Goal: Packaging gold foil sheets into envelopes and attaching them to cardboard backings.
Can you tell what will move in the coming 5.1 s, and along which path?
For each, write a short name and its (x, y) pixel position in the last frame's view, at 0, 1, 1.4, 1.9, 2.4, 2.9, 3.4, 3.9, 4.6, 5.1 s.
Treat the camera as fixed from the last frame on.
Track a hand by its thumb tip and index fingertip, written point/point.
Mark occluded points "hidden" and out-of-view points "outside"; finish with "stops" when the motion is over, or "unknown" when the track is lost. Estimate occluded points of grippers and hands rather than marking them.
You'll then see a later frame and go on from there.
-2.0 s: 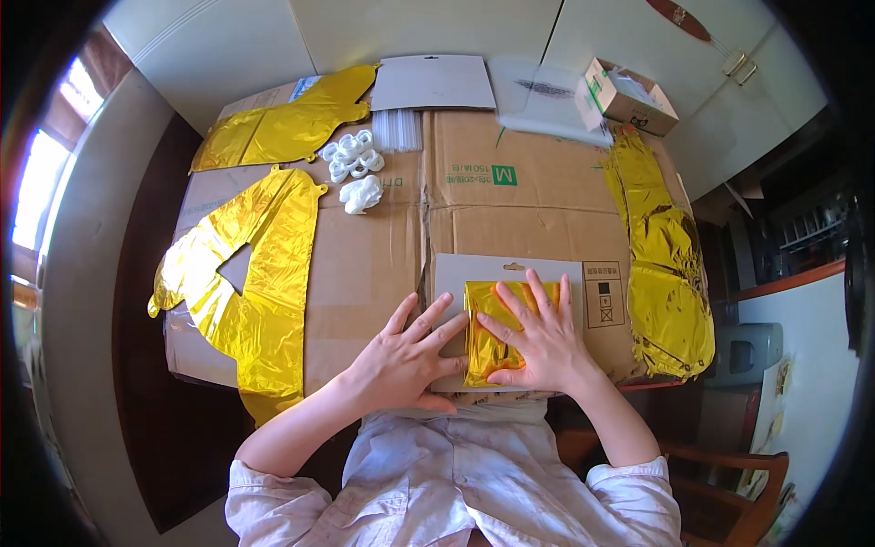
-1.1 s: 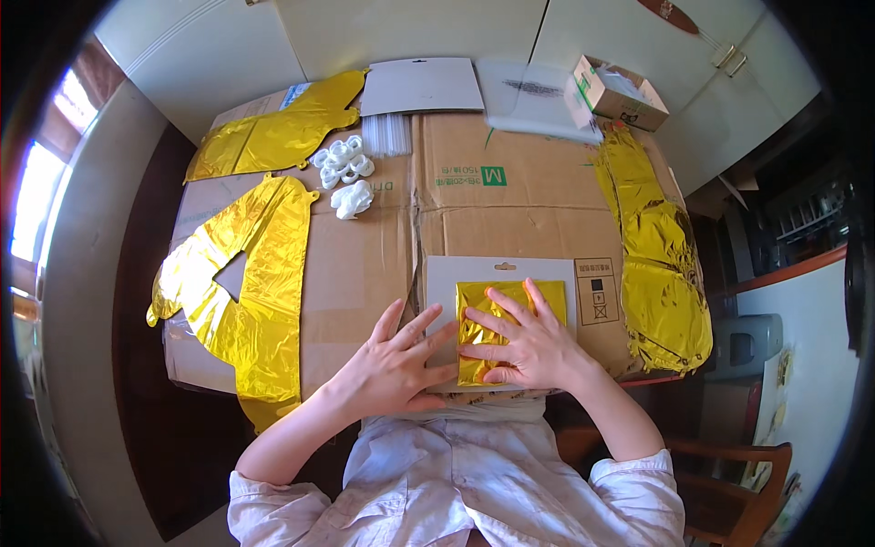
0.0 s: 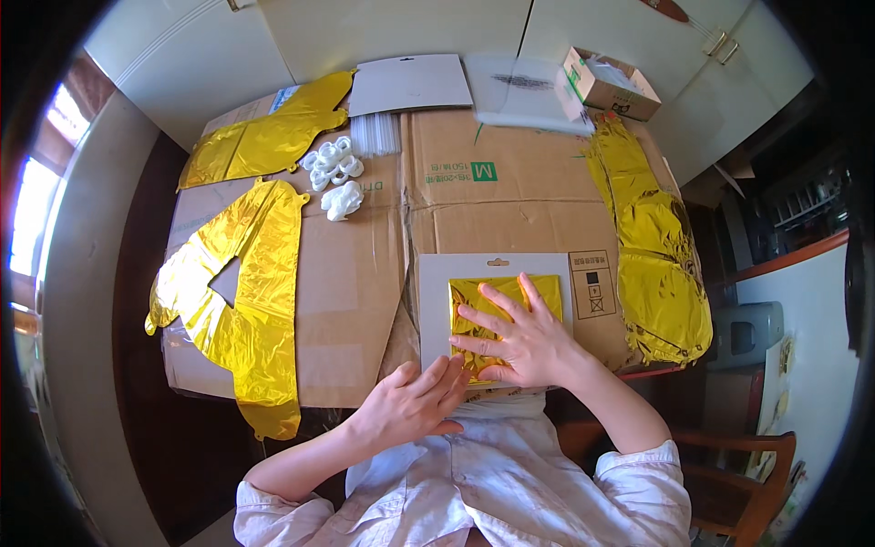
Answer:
left hand: (459, 425)/(459, 375) (458, 430)/(474, 379) (462, 430)/(472, 379) (459, 419)/(461, 368) (454, 372)/(457, 324) (452, 366)/(451, 287) (440, 382)/(449, 284) (448, 405)/(458, 359) (413, 413)/(450, 381) (451, 417)/(469, 358)
right hand: (479, 376)/(452, 342) (478, 373)/(460, 319) (477, 362)/(466, 320) (465, 354)/(465, 321) (464, 357)/(459, 309) (460, 377)/(457, 307) (459, 388)/(459, 304) (459, 387)/(464, 299) (459, 388)/(458, 302) (463, 393)/(462, 298)

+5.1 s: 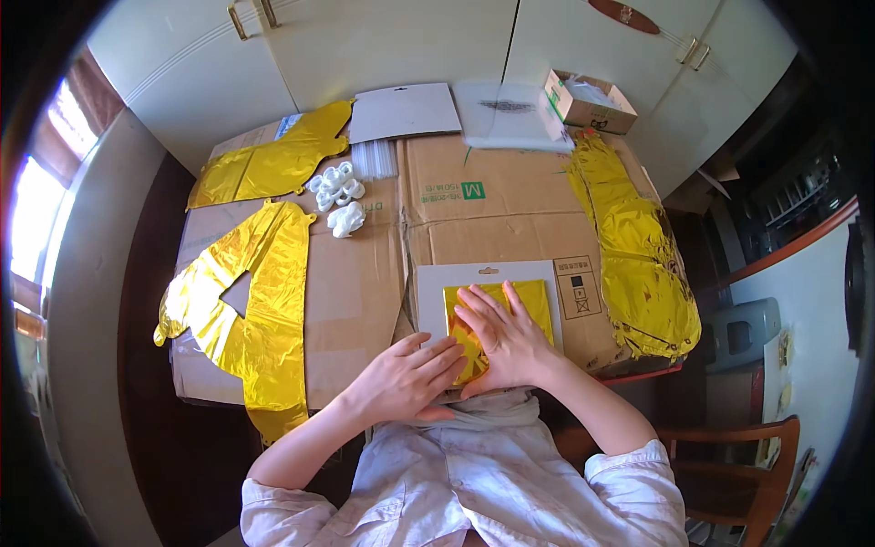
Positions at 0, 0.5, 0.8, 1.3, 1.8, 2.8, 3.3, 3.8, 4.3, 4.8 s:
folded gold foil sheet: (499, 334) (498, 330) (494, 328) (490, 328) (471, 371) (462, 380) (457, 380) (464, 383) (451, 382) (402, 375)
white cardboard backing with hang hole: (489, 325) (489, 325) (489, 325) (487, 324) (467, 365) (456, 372) (452, 372) (458, 373) (445, 373) (395, 368)
clear plastic envelope with warning text: (511, 116) (511, 116) (511, 116) (511, 116) (511, 116) (511, 116) (509, 115) (513, 117) (514, 127) (516, 275)
left hand: (451, 416)/(466, 359) (470, 372)/(458, 300) (473, 381)/(453, 297) (467, 410)/(457, 371) (452, 409)/(461, 399) (445, 420)/(449, 415) (443, 421)/(447, 419) (449, 423)/(454, 419) (436, 430)/(436, 414) (388, 419)/(391, 405)
right hand: (462, 395)/(457, 304) (459, 394)/(456, 299) (472, 370)/(487, 288) (487, 363)/(504, 287) (474, 375)/(488, 305) (522, 146)/(522, 147) (519, 146)/(529, 146) (512, 153)/(516, 152) (495, 177)/(501, 181) (487, 310)/(502, 267)

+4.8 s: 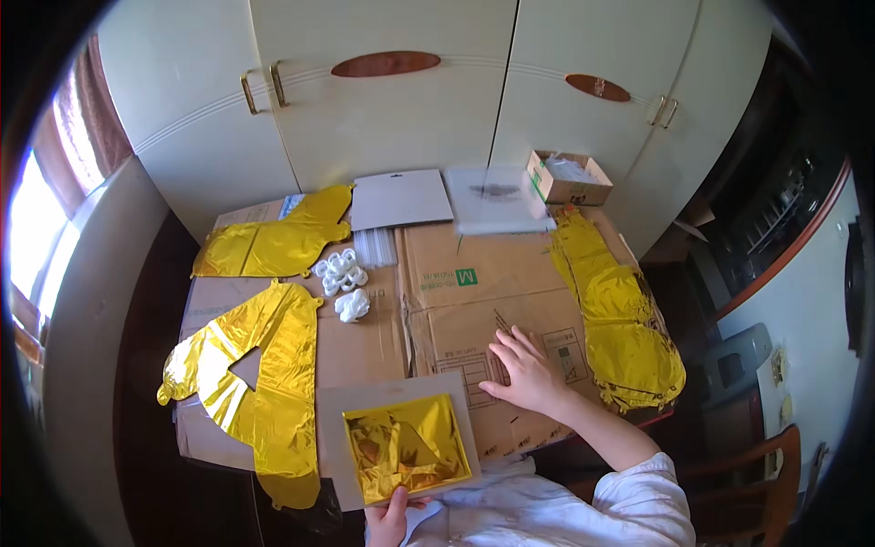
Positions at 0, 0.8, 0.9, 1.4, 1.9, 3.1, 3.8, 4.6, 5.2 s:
folded gold foil sheet: (406, 447) (404, 456) (400, 455) (392, 462) (445, 464) (449, 453) (450, 435) (454, 442) (454, 426)
white cardboard backing with hang hole: (399, 440) (399, 448) (395, 447) (385, 453) (437, 455) (441, 444) (442, 428) (447, 433) (447, 419)
clear plastic envelope with warning text: (509, 353) (500, 350) (500, 350) (492, 358) (481, 358) (455, 374) (438, 399) (444, 425) (444, 420)
left hand: (395, 487)/(397, 474) (388, 491)/(393, 481) (385, 490)/(390, 481) (376, 497)/(381, 487) (422, 497)/(431, 492) (430, 486)/(439, 482) (435, 473)/(444, 467) (441, 489)/(454, 491) (440, 475)/(451, 480)
right hand: (483, 385)/(495, 346) (474, 398)/(477, 375) (472, 401)/(475, 379) (472, 403)/(470, 390) (465, 402)/(466, 398) (457, 413)/(461, 411) (449, 445)/(441, 435) (452, 474)/(447, 467) (455, 475)/(447, 467)

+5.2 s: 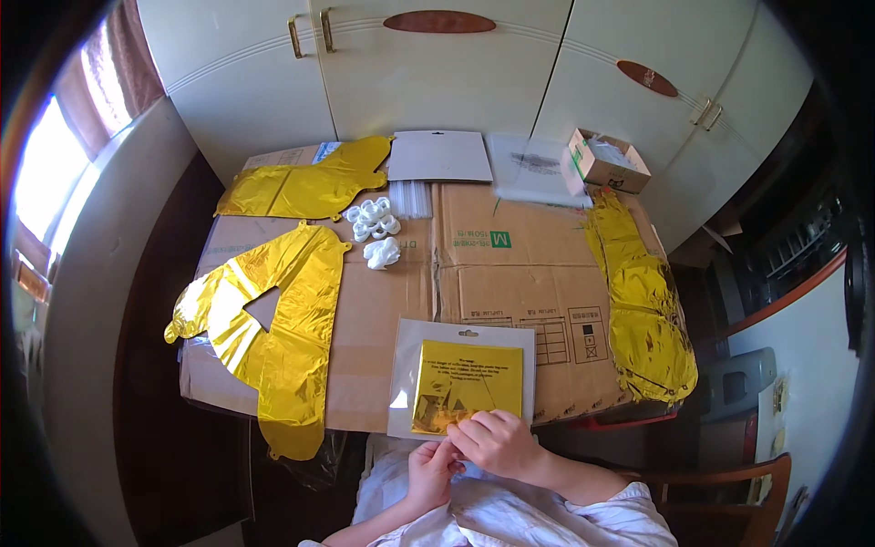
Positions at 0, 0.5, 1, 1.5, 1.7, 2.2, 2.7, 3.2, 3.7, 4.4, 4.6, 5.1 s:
folded gold foil sheet: (468, 390) (468, 390) (466, 387) (467, 384) (466, 386) (458, 394) (458, 403) (462, 409) (457, 424) (442, 444) (439, 450) (422, 452)
white cardboard backing with hang hole: (462, 382) (463, 381) (459, 378) (462, 374) (461, 377) (453, 384) (456, 392) (463, 394) (465, 399) (461, 415) (464, 419) (453, 428)
clear plastic envelope with warning text: (463, 379) (464, 380) (461, 378) (462, 376) (462, 378) (453, 386) (456, 394) (462, 396) (462, 403) (458, 418) (460, 423) (449, 430)
left hand: (446, 439)/(457, 446) (448, 439)/(459, 445) (450, 446)/(462, 449) (448, 445)/(458, 450) (447, 445)/(456, 447) (439, 442)/(448, 444) (437, 450)/(441, 447) (432, 450)/(438, 445) (430, 451)/(432, 448) (418, 470)/(417, 457) (417, 472)/(417, 460) (394, 472)/(396, 464)
right hand: (464, 440)/(457, 430) (464, 444)/(456, 423) (463, 440)/(453, 405) (463, 435)/(456, 401) (462, 439)/(455, 403) (497, 379)/(498, 350) (506, 347)/(500, 330) (506, 354)/(497, 358) (505, 359)/(500, 356) (513, 384)/(495, 382) (521, 395)/(506, 396) (530, 407)/(506, 416)

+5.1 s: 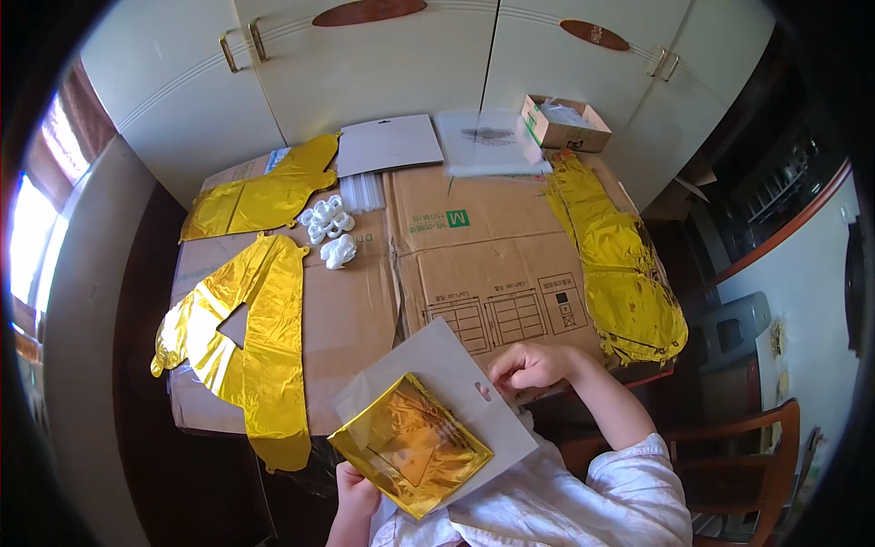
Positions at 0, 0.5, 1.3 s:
right hand: (513, 386)/(489, 398) (523, 423)/(496, 437) (504, 381)/(480, 386)

